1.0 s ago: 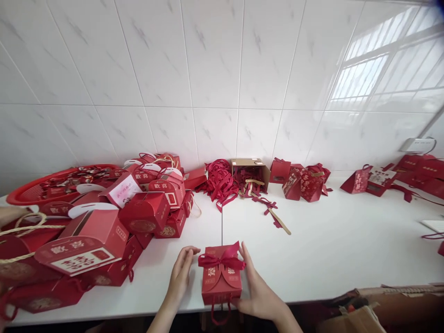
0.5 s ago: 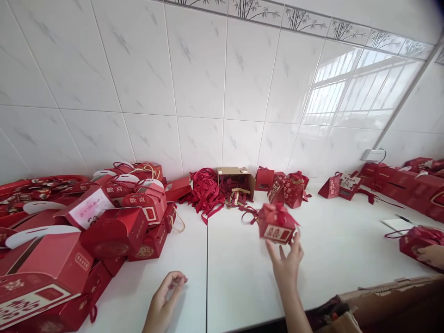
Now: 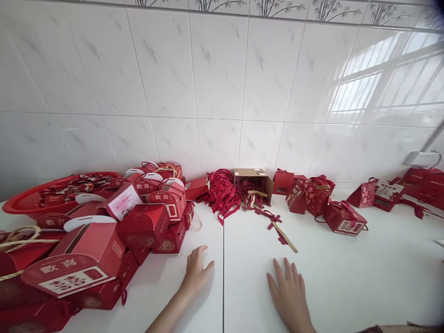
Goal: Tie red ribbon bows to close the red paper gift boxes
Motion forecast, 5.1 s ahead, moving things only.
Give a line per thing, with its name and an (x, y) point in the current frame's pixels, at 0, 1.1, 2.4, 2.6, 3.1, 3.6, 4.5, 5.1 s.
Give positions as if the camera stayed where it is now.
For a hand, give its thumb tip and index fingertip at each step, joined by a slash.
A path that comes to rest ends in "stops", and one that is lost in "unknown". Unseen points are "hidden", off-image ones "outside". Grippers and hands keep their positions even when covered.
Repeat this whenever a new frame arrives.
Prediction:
small red gift box with round gold emblem: (144, 226) (142, 227) (225, 266) (225, 266) (225, 266) (236, 285) (244, 284) (246, 287)
red satin ribbon: hidden hidden hidden (227, 219) (274, 222) (289, 245) (338, 321) (342, 321)
left hand: (208, 262)/(207, 249) (149, 229)/(110, 222) (212, 295)/(204, 260) (213, 295)/(205, 260) (236, 293)/(206, 251) (226, 300)/(230, 258) (239, 278)/(250, 272) (241, 281)/(251, 283)
right hand: (271, 277)/(275, 262) (270, 277)/(275, 263) (228, 219)/(226, 215) (227, 221)/(228, 223) (306, 218)/(302, 219) unknown

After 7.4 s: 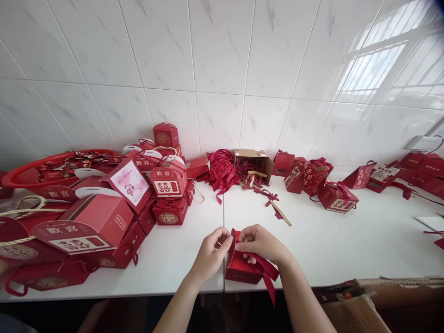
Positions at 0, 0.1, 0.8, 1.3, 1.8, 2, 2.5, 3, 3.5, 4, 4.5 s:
red satin ribbon: (266, 268) (266, 268) (256, 254) (243, 247) (244, 247) (244, 246) (242, 243) (245, 243) (245, 239) (253, 233) (252, 233)
left hand: (232, 236)/(232, 245) (230, 237)/(229, 245) (229, 234)/(229, 234) (214, 244)/(209, 255) (196, 250)/(196, 251) (211, 270)/(214, 260) (199, 244)/(202, 241) (192, 245)/(196, 240) (187, 225)/(189, 220) (224, 202)/(225, 199) (224, 200)/(223, 194)
right hand: (235, 246)/(242, 250) (235, 245)/(241, 249) (262, 245)/(261, 254) (252, 243)/(265, 254) (268, 243)/(268, 245) (257, 259)/(249, 260) (273, 246)/(271, 244) (278, 245)/(277, 244) (285, 234)/(283, 235) (263, 209)/(260, 208) (266, 202)/(263, 201)

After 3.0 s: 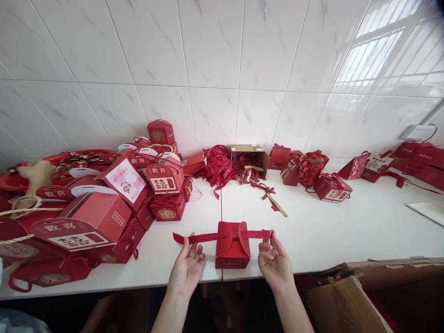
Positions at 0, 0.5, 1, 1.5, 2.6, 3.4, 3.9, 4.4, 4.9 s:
red satin ribbon: (240, 235) (239, 230) (244, 223) (242, 223) (235, 205) (227, 219) (228, 227) (227, 238) (229, 239)
left hand: (189, 239)/(193, 234) (182, 220)/(185, 215) (215, 195)/(217, 193) (214, 193)/(214, 188) (231, 209)/(233, 214) (222, 207)/(227, 202) (183, 216)/(177, 210) (166, 242)/(162, 242) (204, 236)/(202, 231)
right hand: (272, 235)/(271, 235) (278, 224)/(276, 225) (253, 201)/(251, 200) (256, 194)/(252, 193) (236, 213)/(230, 211) (243, 215)/(227, 209) (285, 226)/(278, 221) (293, 236)/(290, 243) (259, 233)/(257, 233)

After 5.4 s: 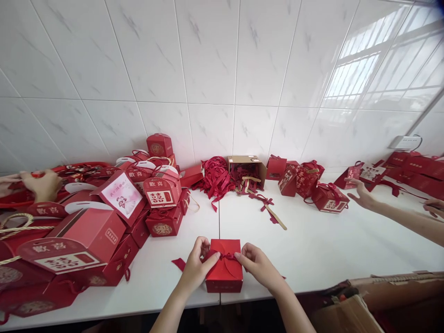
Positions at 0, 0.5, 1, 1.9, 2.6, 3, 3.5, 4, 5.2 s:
small red gift box with round gold emblem: (224, 265) (228, 272) (233, 280) (234, 275) (233, 276) (232, 267) (234, 270) (232, 271) (229, 288)
red satin ribbon: (225, 256) (227, 263) (225, 268) (231, 256) (231, 260) (231, 256) (232, 258) (231, 260) (227, 272)
left hand: (217, 251)/(209, 252) (207, 249)/(196, 264) (215, 280)/(213, 295) (223, 263)/(236, 258) (225, 262)/(233, 272) (215, 254)/(218, 258) (226, 251)/(224, 260) (221, 247)/(221, 258) (217, 255)/(214, 264)
right hand: (237, 252)/(245, 262) (244, 257)/(256, 267) (255, 259)/(263, 272) (233, 262)/(231, 269) (238, 269)/(239, 272) (250, 260)/(251, 264) (251, 252)/(252, 259) (250, 258)/(254, 267) (248, 322)/(240, 255)

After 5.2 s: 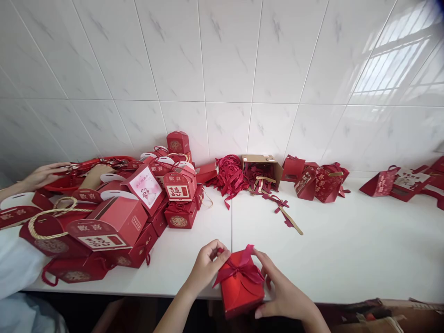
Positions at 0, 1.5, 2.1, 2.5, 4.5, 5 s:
small red gift box with round gold emblem: (241, 284) (373, 201) stops
red gift box with double-happiness label and cord handle: (180, 184) (180, 184) (183, 177) hidden (229, 248) (230, 250)
left hand: (231, 250)/(227, 259) (196, 215)/(177, 206) (195, 183)/(165, 172) unknown
right hand: (260, 320)/(253, 253) (280, 255)/(281, 244) stops

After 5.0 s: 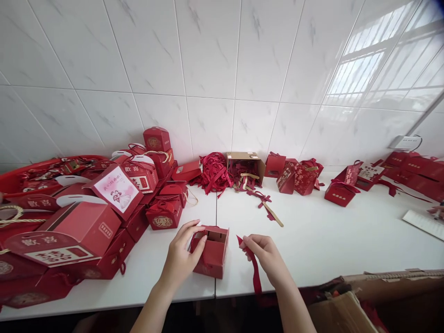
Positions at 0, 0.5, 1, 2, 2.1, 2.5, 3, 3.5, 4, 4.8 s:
red gift box with double-happiness label and cord handle: (210, 252) (212, 251) (214, 249) (213, 251) (212, 250) (213, 248) (214, 249) (214, 253) (218, 262) (222, 263)
red satin ribbon: (254, 268) (247, 268) (242, 263) (232, 262) (232, 262) (230, 253) (254, 267) (228, 262) (237, 275) (241, 266)
left hand: (203, 237)/(205, 231) (203, 253)/(215, 240) (214, 245)/(223, 238) (216, 237)/(225, 232) (217, 235)/(225, 230) (207, 227)/(200, 207) (205, 228)/(198, 221) (205, 233)/(201, 221) (207, 244)/(206, 228) (206, 256)/(210, 234)
right hand: (245, 235)/(241, 251) (235, 237)/(235, 254) (230, 237)/(230, 253) (231, 234)/(232, 242) (231, 233)/(231, 238) (243, 228)/(240, 232) (333, 322)/(333, 323) (216, 239)/(220, 244) (208, 243)/(210, 246) (212, 253)/(214, 249)

